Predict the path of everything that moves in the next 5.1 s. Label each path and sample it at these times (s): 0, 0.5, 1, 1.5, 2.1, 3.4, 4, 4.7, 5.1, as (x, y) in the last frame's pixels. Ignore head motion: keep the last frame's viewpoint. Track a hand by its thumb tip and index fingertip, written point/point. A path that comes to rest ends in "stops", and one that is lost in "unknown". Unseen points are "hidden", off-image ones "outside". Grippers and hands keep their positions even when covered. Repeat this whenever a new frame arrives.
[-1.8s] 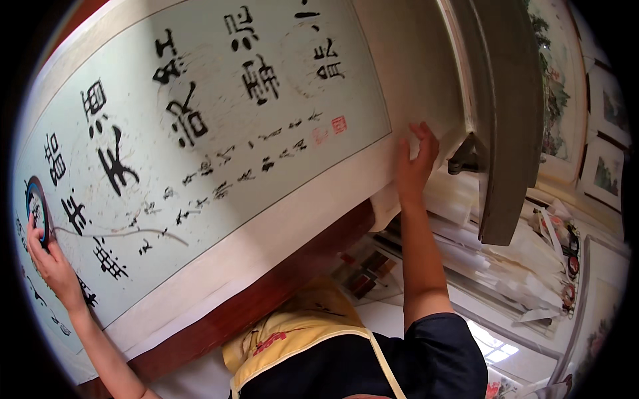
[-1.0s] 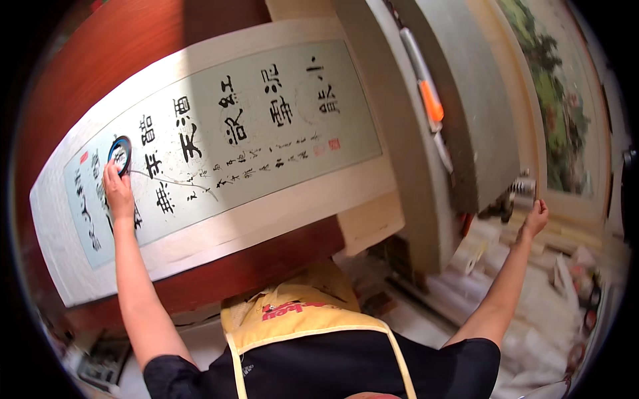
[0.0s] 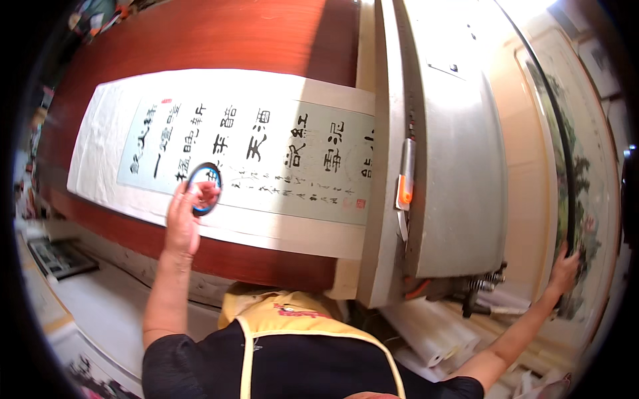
black tape roll with blue core: (204, 189) (207, 199) (242, 222) (368, 313) hidden hidden hidden hidden hidden
gray heat press lid: (454, 130) (432, 132) (446, 149) (445, 132) stops
black press lever bar: (554, 115) (447, 126) (387, 117) (355, 68) stops
left hand: (192, 187)/(202, 185) (194, 195)/(200, 204) (222, 206)/(235, 221) (368, 299)/(368, 308) (364, 348)/(384, 320) (272, 294)/(282, 282) (177, 246)/(164, 228) (146, 135)/(141, 117) (77, 172)/(68, 175)
right hand: (566, 243)/(575, 250) (423, 237)/(471, 207) (350, 229)/(391, 215) (351, 344)/(375, 315) unknown

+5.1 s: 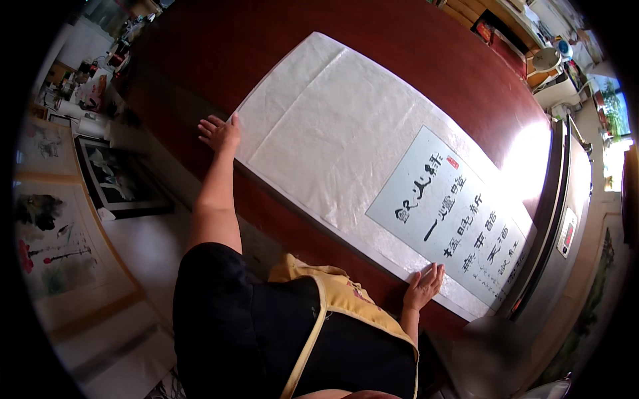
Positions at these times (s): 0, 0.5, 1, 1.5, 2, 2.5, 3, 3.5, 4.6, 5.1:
calligraphy scroll with white border: (434, 204) (434, 204) (434, 204) (434, 204) (434, 204) (434, 204) (434, 204) (434, 204) (446, 224) (451, 222)
gray heat press lid: (567, 239) (567, 239) (567, 239) (567, 239) (567, 239) (558, 293) (550, 277) (560, 264) (559, 309) (559, 309)
black press lever bar: (552, 229) (552, 229) (552, 229) (552, 229) (547, 265) (575, 313) (597, 302) hidden hidden hidden
left hand: (231, 119)/(210, 113) (407, 153)/(416, 130) (268, 89)/(253, 73) unknown
right hand: (419, 272)/(436, 264) (422, 279)/(439, 271) (417, 274)/(434, 265) (487, 339)/(501, 340) (495, 329)/(499, 334) (541, 361)/(539, 371) (557, 370)/(558, 377) (532, 357)/(530, 362) (485, 329)/(482, 331) (472, 381)/(471, 381)

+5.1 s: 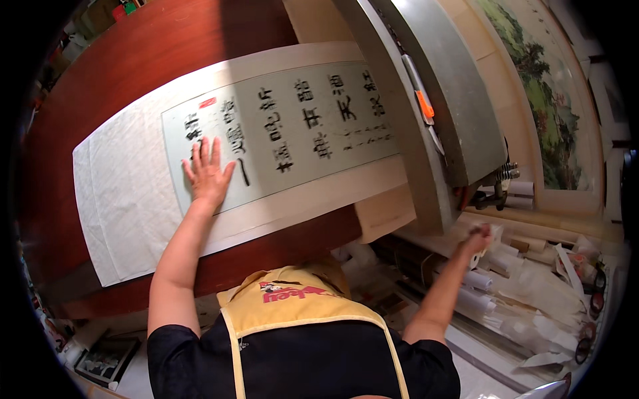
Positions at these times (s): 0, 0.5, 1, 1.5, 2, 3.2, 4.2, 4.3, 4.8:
calligraphy scroll with white border: (295, 135) (275, 138) (253, 141) (207, 163) stops
gray heat press lid: (454, 80) (435, 81) (415, 60) (363, 60) (357, 60) (349, 39) stops
black press lever bar: hidden (479, 61) (466, 6) (440, 22) (277, 81) (266, 66) stops
right hand: (485, 224)/(484, 225) (498, 150)/(503, 147) (524, 144)/(533, 141) (489, 143)/(503, 111) (290, 189)/(310, 154) (294, 182)/(304, 149) (150, 189)/(154, 183) (150, 186)/(154, 183) (238, 309)/(235, 307)

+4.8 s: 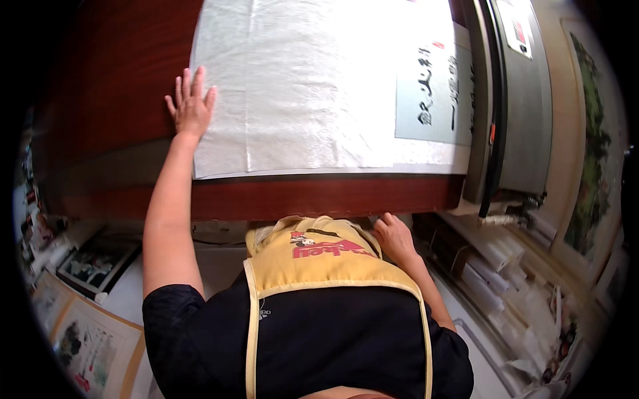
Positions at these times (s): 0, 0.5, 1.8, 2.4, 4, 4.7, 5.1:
left hand: (213, 90)/(200, 68) (356, 103)/(351, 75) (230, 157)/(213, 141) unknown
right hand: (380, 229)/(377, 228) (480, 186)/(491, 174) (476, 176)/(494, 176) stops

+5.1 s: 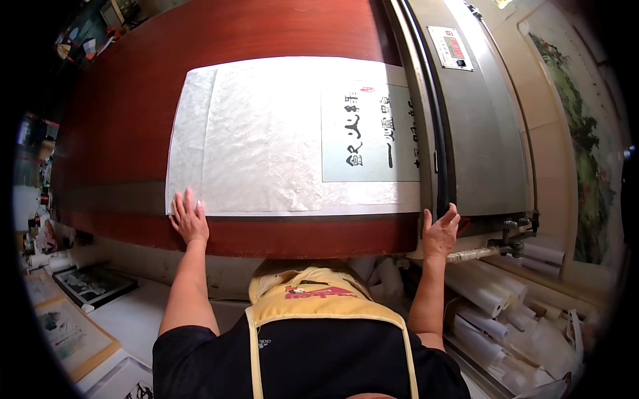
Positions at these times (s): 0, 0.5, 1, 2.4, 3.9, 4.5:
calligraphy scroll with white border: (324, 138) (324, 138) (324, 138) (334, 139) (362, 140) (361, 136)
gray heat press lid: (479, 110) (482, 106) (489, 105) (504, 113) (504, 113) (509, 117)
black press lever bar: (436, 100) (506, 104) (571, 94) hidden (533, 120) (539, 88)
left hand: (198, 205)/(187, 190) (197, 205)/(186, 191) (200, 186)/(184, 179) (188, 151)/(179, 139) (292, 139)/(285, 136) (296, 139)/(279, 133)
right hand: (429, 210)/(453, 205) (508, 203)/(527, 212) (585, 201)/(598, 204) (463, 242)/(461, 243) (555, 211)/(556, 214) (551, 202)/(556, 203)

